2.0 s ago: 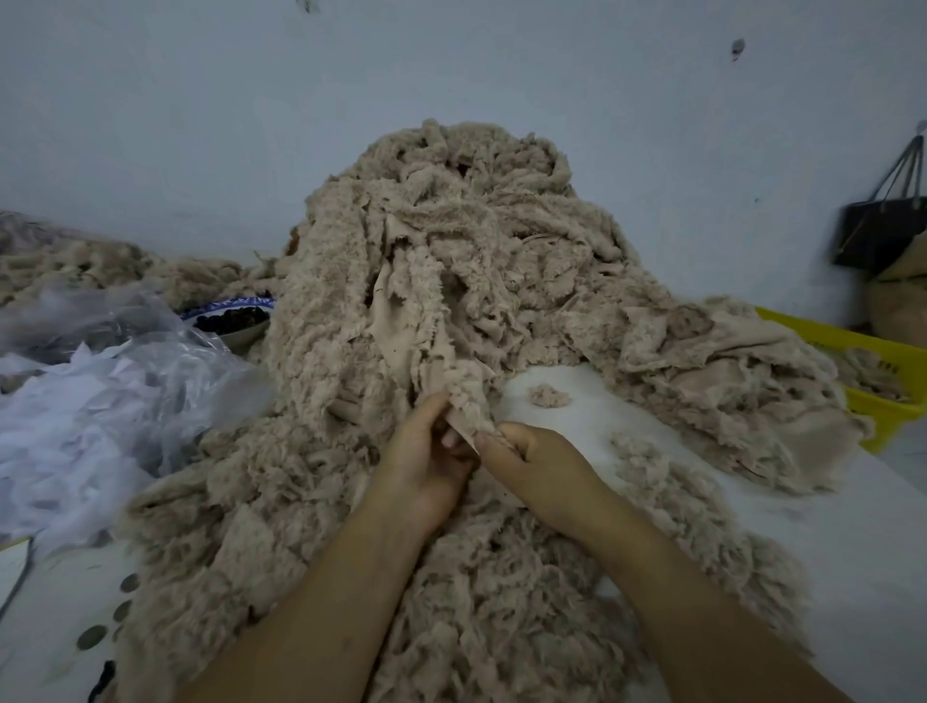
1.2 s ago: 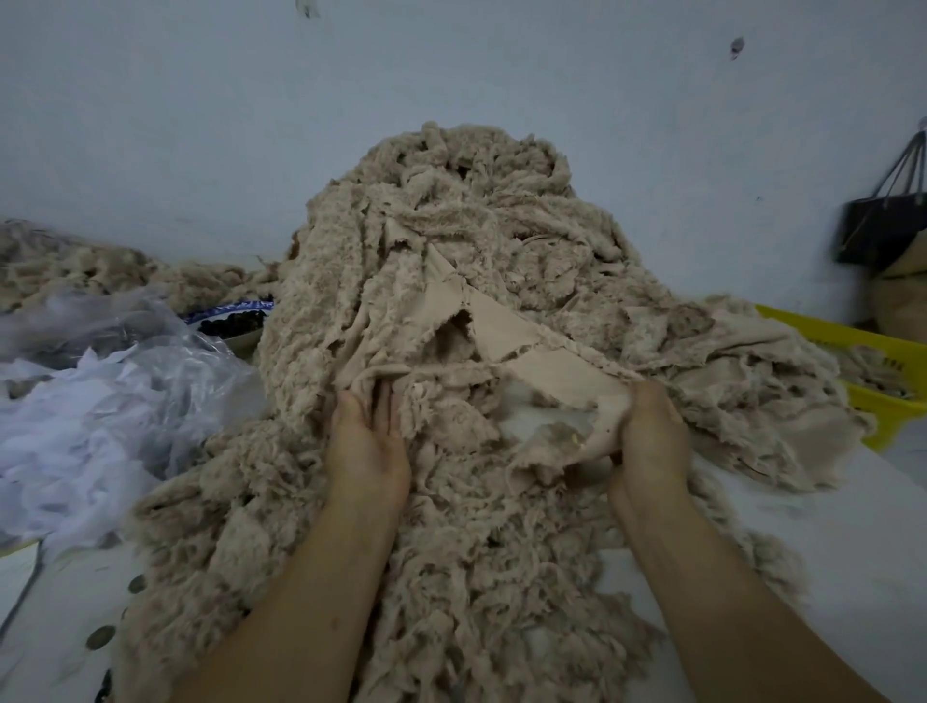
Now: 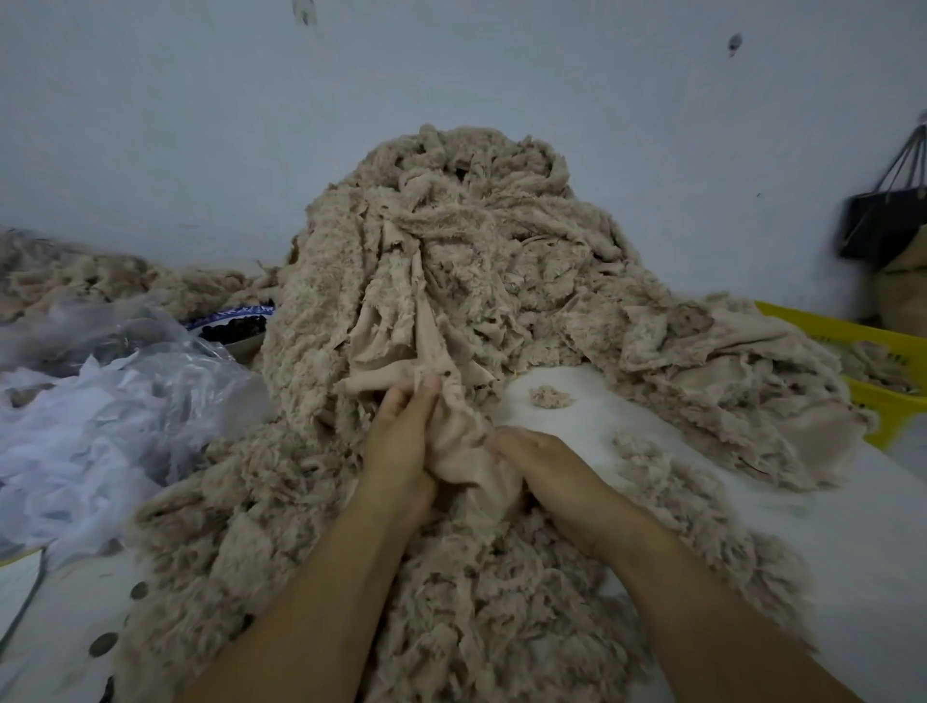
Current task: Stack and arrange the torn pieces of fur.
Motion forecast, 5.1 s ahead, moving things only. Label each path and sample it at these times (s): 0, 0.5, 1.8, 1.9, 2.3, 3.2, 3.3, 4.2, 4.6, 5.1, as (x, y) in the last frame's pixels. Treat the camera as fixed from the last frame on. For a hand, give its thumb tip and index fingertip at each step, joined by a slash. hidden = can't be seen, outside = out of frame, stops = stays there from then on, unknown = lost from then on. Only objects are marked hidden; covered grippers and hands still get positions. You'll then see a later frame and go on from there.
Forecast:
large beige fur sheet: (410, 326) (420, 340) (415, 340) (412, 340) (407, 330) (413, 345) (415, 346) (408, 335) stops
torn beige fur pieces: (471, 452) (519, 471) (540, 480) (523, 470) (470, 462) (519, 461) (522, 462) (495, 428) (459, 425) (417, 406)
left hand: (439, 375)/(447, 379) (523, 412)/(532, 443) (552, 444)/(565, 442) (531, 425)/(540, 422) (420, 369)/(452, 367) (528, 415)/(533, 444) (528, 419)/(540, 451) (500, 397)/(517, 412) (417, 378)/(453, 379) (379, 377)/(408, 371)
right hand: (473, 434)/(483, 469) (534, 392)/(499, 415) (562, 382)/(532, 406) (558, 369)/(502, 415) (478, 413)/(468, 440) (549, 365)/(517, 408) (559, 365)/(529, 406) (526, 382)/(536, 429) (572, 360)/(547, 410) (599, 368)/(580, 382)

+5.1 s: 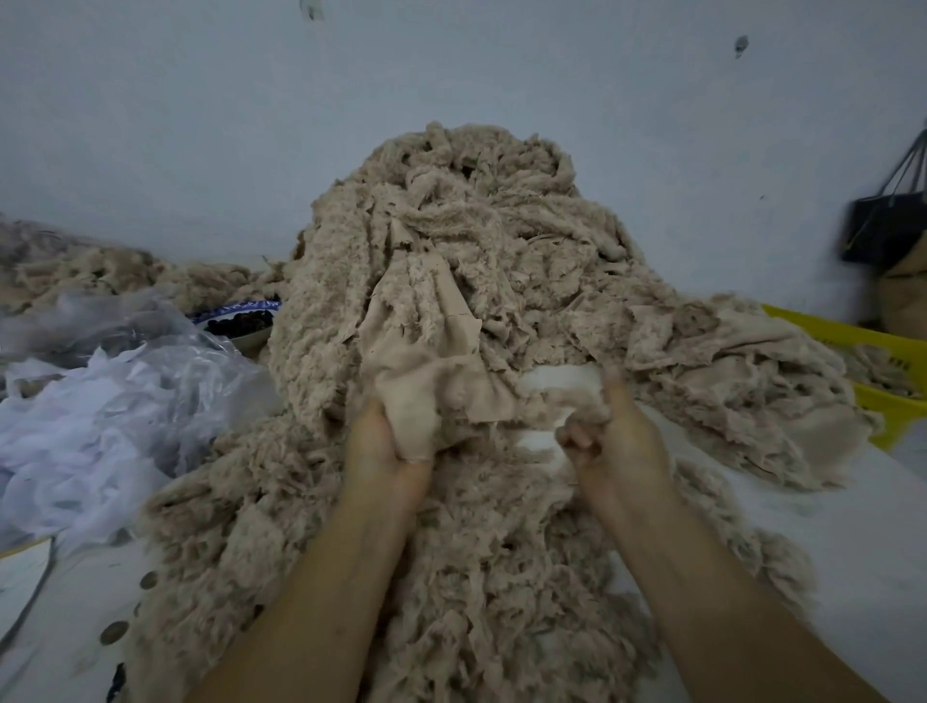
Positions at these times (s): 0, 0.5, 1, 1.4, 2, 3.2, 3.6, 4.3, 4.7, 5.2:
large beige fur sheet: (417, 326) (418, 329) (422, 325) (422, 325) (437, 324) (440, 329) (434, 325) (440, 334) (425, 316) (439, 333)
torn beige fur pieces: (427, 401) (498, 430) (513, 399) (497, 437) (820, 404) stops
torn beige fur pieces: hidden hidden hidden hidden hidden (516, 443) (504, 414) (508, 475) (481, 443) (496, 441)
left hand: (387, 372)/(416, 367) (474, 379)/(471, 419) (515, 394)/(492, 365) (454, 376)/(474, 398) (514, 406)/(507, 429) (521, 430)/(509, 468) (486, 385)/(506, 413) (494, 400)/(516, 420) (421, 365)/(476, 378) (483, 385)/(507, 403)
right hand: (607, 366)/(588, 380) (570, 372)/(542, 361) (527, 378)/(512, 388) (490, 426)/(479, 410) (530, 380)/(501, 400) (527, 382)/(505, 403) (473, 427)/(493, 471) (515, 421)/(491, 401) (549, 373)/(530, 372) (467, 430)/(469, 445)

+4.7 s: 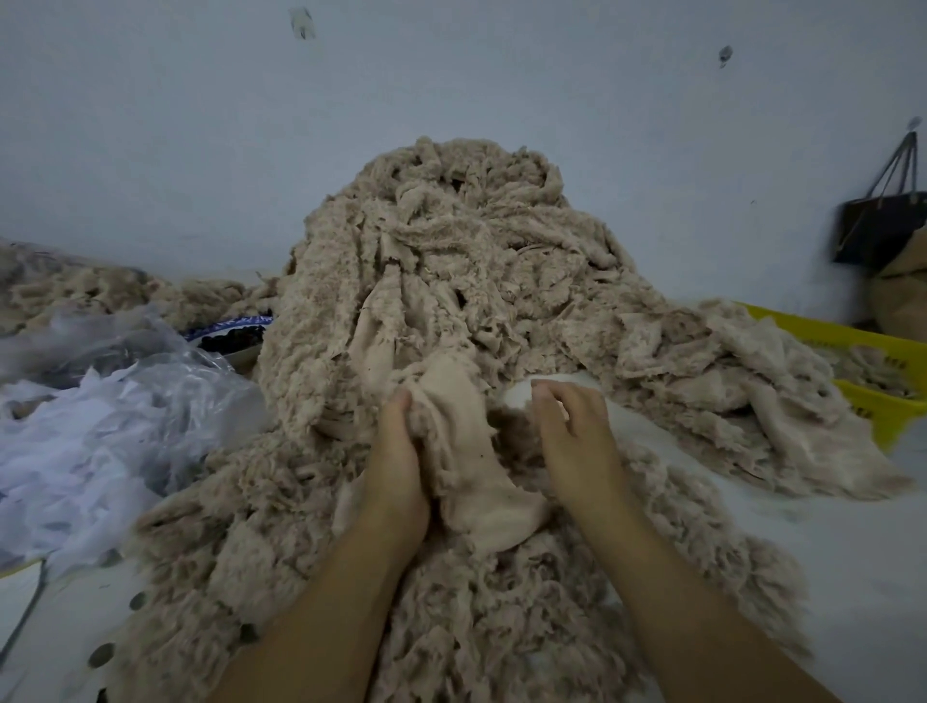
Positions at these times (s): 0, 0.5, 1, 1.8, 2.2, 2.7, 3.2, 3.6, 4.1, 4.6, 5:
large beige fur sheet: (413, 330) (427, 347) (418, 339) (412, 347) (411, 346) (410, 350) (412, 327) (416, 343) stops
torn beige fur pieces: (471, 457) (486, 455) (501, 461) (523, 442) (503, 451) (520, 480) (438, 437) (532, 411) (495, 416) (488, 424) (500, 438)
left hand: (410, 380)/(464, 391) (471, 399)/(496, 416) (354, 411)/(392, 384) (502, 417)/(498, 457) (482, 399)/(494, 399) (510, 415)/(502, 445) (360, 387)/(422, 373) (466, 389)/(484, 403) (460, 391)/(447, 450) (423, 378)/(452, 405) (475, 388)/(498, 430)
right hand: (537, 384)/(519, 383) (456, 445)/(459, 459) (502, 410)/(513, 437) (533, 381)/(523, 372) (508, 403)/(494, 391) (565, 384)/(560, 396) (477, 424)/(475, 458) (595, 369)/(553, 372) (492, 401)/(481, 394) (539, 383)/(512, 404) (493, 402)/(471, 416)

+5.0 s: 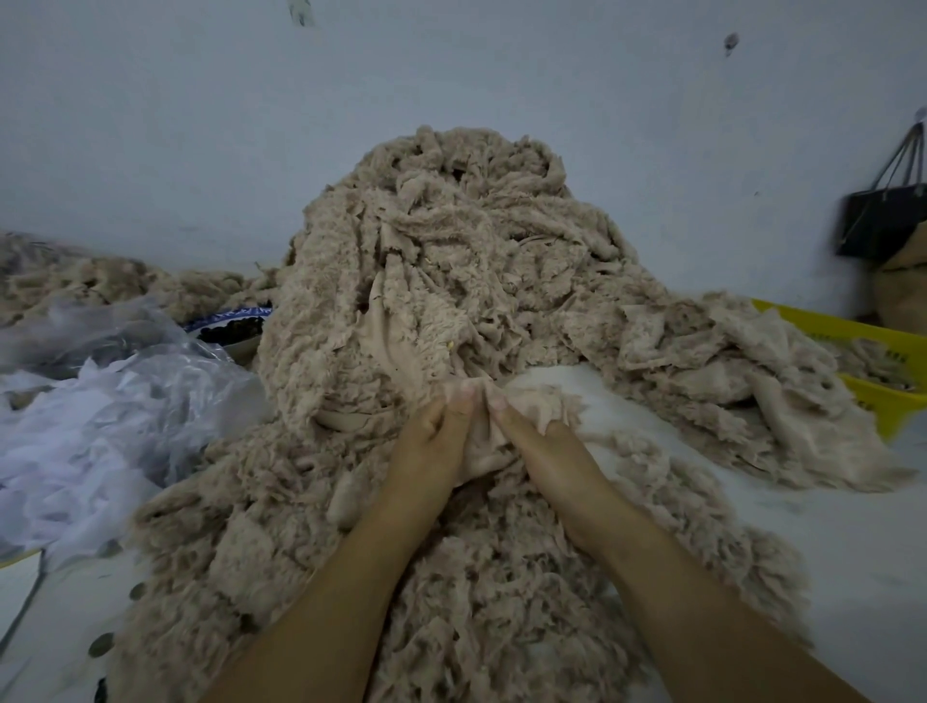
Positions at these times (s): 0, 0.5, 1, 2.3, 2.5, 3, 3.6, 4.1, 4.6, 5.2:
torn beige fur pieces: (500, 428) (563, 413) (510, 419) (486, 403) (522, 399) (508, 398) (505, 401) (489, 432) (747, 362) (747, 362)
left hand: (475, 377)/(498, 419) (499, 431)/(472, 469) (453, 379)/(481, 403) (446, 386)/(461, 395) (492, 394)/(512, 396) (405, 373)/(429, 390) (366, 370)/(380, 365) (397, 364)/(449, 370) (438, 406)/(440, 409) (325, 385)/(345, 359)
right hand: (492, 391)/(470, 405) (606, 358)/(564, 371) (480, 405)/(473, 441) (499, 413)/(500, 388) (493, 435)/(511, 388) (580, 386)/(558, 381) (615, 395)/(608, 384) (489, 428)/(474, 417) (493, 415)/(495, 401) (562, 360)/(528, 375)

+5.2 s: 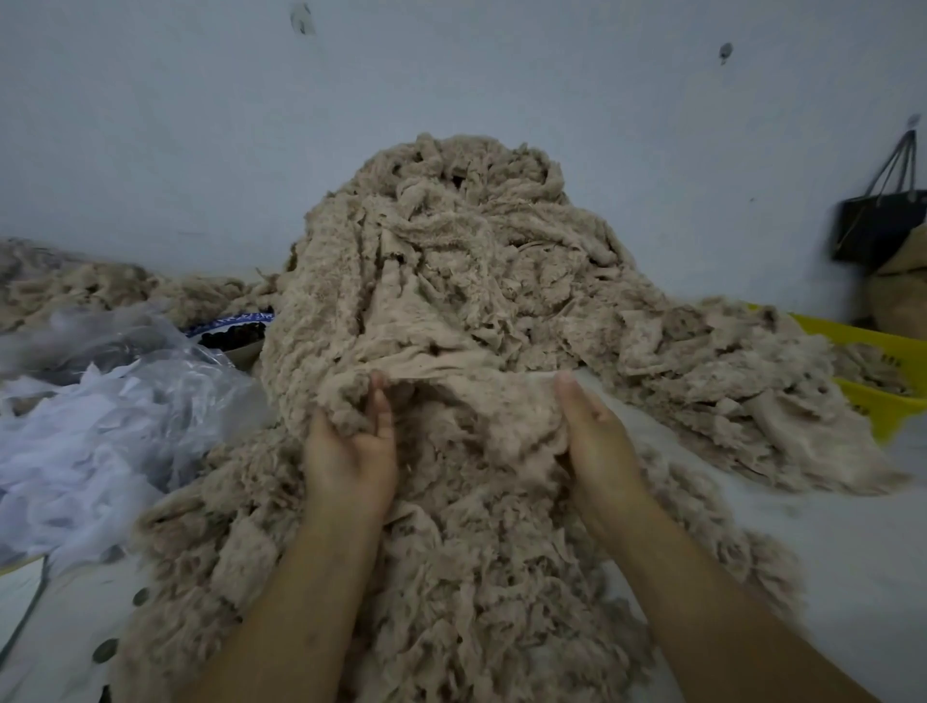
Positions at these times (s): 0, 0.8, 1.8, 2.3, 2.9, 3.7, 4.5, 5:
torn beige fur pieces: (500, 413) (455, 420) (401, 390) (428, 396) (442, 417) (474, 444) (480, 443) (465, 436)
left hand: (328, 390)/(348, 364) (381, 369)/(400, 379) (404, 396)/(407, 380) (380, 390)/(364, 369) (394, 397)/(437, 392) (401, 375)/(460, 397) (440, 398)/(470, 405) (454, 383)/(495, 395)
right hand: (563, 365)/(529, 380) (501, 423)/(514, 452) (444, 512)/(494, 509) (444, 468)/(480, 502) (504, 442)/(507, 435) (554, 370)/(533, 378) (533, 393)/(516, 399) (470, 407)/(461, 405)

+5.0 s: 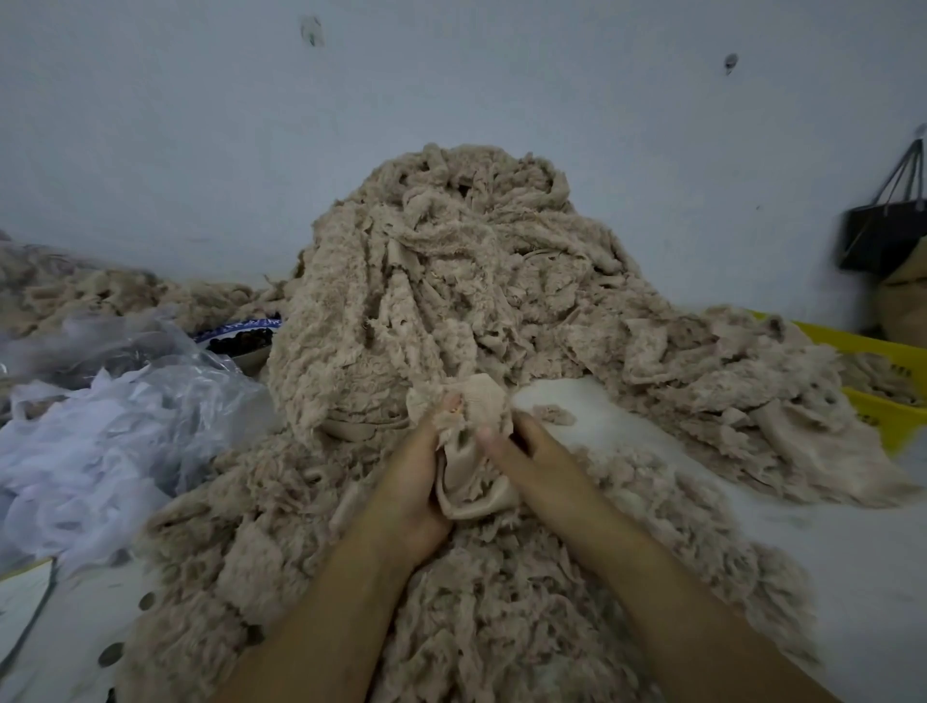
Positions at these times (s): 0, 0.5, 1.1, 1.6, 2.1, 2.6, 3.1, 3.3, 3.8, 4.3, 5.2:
torn beige fur pieces: (471, 446) (421, 423) (450, 443) (470, 420) (526, 455) (461, 439) (480, 455) (494, 467) (490, 460) (515, 426) (736, 365)
left hand: (460, 393)/(501, 405) (376, 383)/(417, 375) (428, 391)/(449, 386) (386, 390)/(393, 374) (469, 394)/(492, 395) (431, 402)/(457, 401) (446, 418)/(466, 423) (463, 396)/(484, 404) (456, 409)/(479, 412) (484, 362)/(501, 397) (503, 429)/(497, 456)
right hand: (477, 418)/(467, 415) (542, 407)/(557, 415) (481, 456)/(509, 464) (539, 390)/(514, 397) (527, 407)/(517, 386) (498, 424)/(489, 405) (490, 423)/(482, 413) (504, 454)/(482, 438) (542, 416)/(561, 398) (509, 407)/(503, 427) (504, 420)/(525, 452)

